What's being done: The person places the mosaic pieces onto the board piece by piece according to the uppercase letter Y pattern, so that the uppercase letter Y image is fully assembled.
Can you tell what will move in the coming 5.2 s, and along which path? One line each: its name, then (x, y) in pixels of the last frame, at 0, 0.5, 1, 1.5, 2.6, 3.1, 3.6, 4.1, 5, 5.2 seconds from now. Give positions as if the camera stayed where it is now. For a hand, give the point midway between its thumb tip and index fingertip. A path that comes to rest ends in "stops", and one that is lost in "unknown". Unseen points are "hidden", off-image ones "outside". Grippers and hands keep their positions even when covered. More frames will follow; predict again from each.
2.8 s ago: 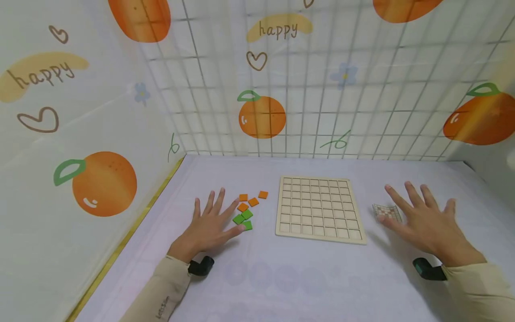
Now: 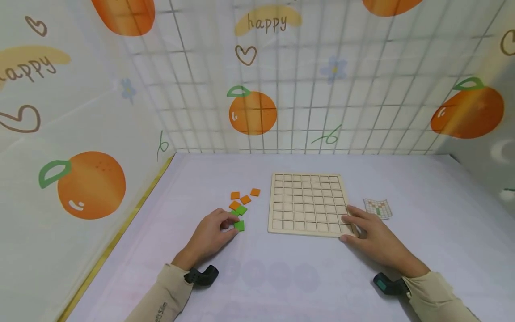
green square mosaic tile: (240, 226) (240, 226) (240, 228) (239, 226) (247, 216) (263, 212) (277, 208) (287, 207) (296, 206) (300, 207)
left hand: (237, 226) (237, 228) (237, 226) (235, 223) (244, 214) (260, 212) (275, 207) (285, 207) (294, 205) (298, 206)

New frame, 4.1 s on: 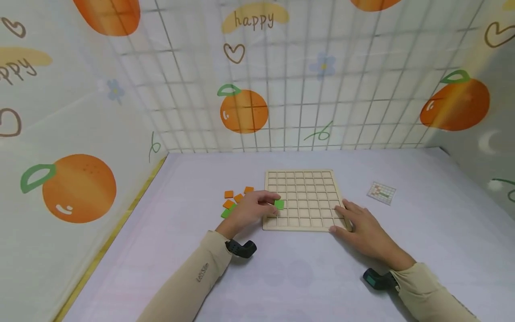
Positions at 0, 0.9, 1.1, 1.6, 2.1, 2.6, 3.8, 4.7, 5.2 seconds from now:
green square mosaic tile: (279, 205) (288, 203) (292, 204) (297, 205) (301, 207) (302, 208) (304, 210) stops
left hand: (278, 204) (287, 202) (291, 203) (294, 204) (298, 204) (299, 205) (300, 207) stops

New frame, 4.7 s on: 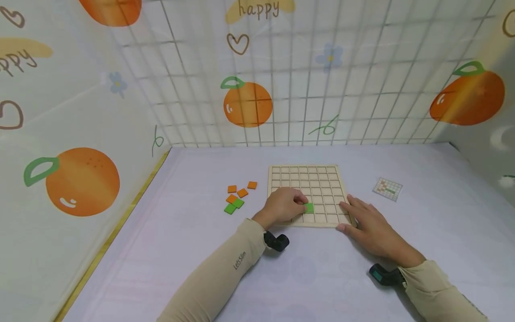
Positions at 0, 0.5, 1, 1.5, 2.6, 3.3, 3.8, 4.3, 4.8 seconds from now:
left hand: (305, 206) (305, 207) (304, 205) (296, 202) (240, 190) (227, 197) (228, 206) (228, 207) (229, 212)

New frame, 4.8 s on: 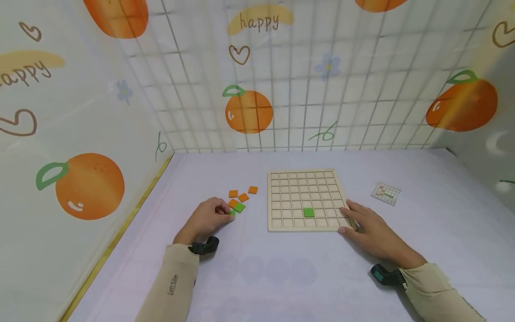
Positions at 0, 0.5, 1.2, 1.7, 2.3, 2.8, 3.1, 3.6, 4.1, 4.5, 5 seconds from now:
green square mosaic tile: (232, 212) (230, 212) (231, 210) (233, 205) (234, 203) (236, 204) (236, 204) (238, 204) (245, 201) (262, 201) (272, 203)
left hand: (230, 215) (232, 215) (234, 212) (236, 207) (236, 204) (238, 204) (238, 204) (240, 205) (247, 203) (261, 202) (271, 203)

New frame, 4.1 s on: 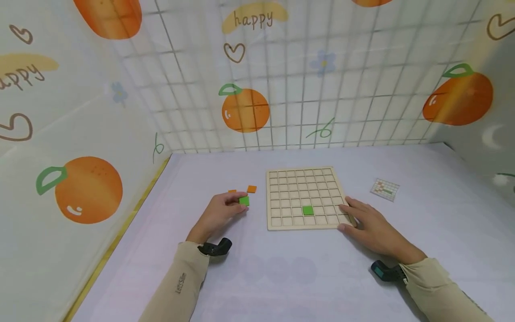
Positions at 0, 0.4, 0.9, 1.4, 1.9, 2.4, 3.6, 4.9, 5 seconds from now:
green square mosaic tile: (244, 200) (260, 200) (271, 202) (277, 197) (288, 197) (295, 194) (302, 196) stops
left hand: (245, 202) (260, 201) (270, 202) (279, 198) (289, 198) (296, 195) (301, 196) stops

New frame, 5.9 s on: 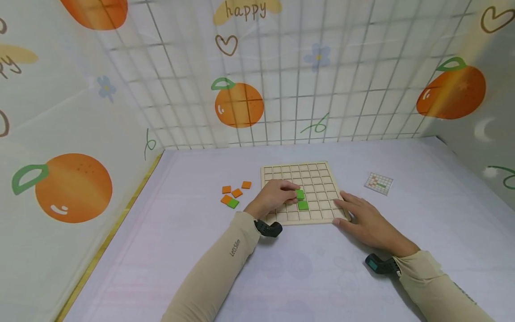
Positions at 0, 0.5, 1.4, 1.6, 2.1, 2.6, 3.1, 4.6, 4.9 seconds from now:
left hand: (297, 192) (297, 192) (297, 192) (298, 192) (297, 192) (297, 192) (297, 191) (292, 184) (279, 182)

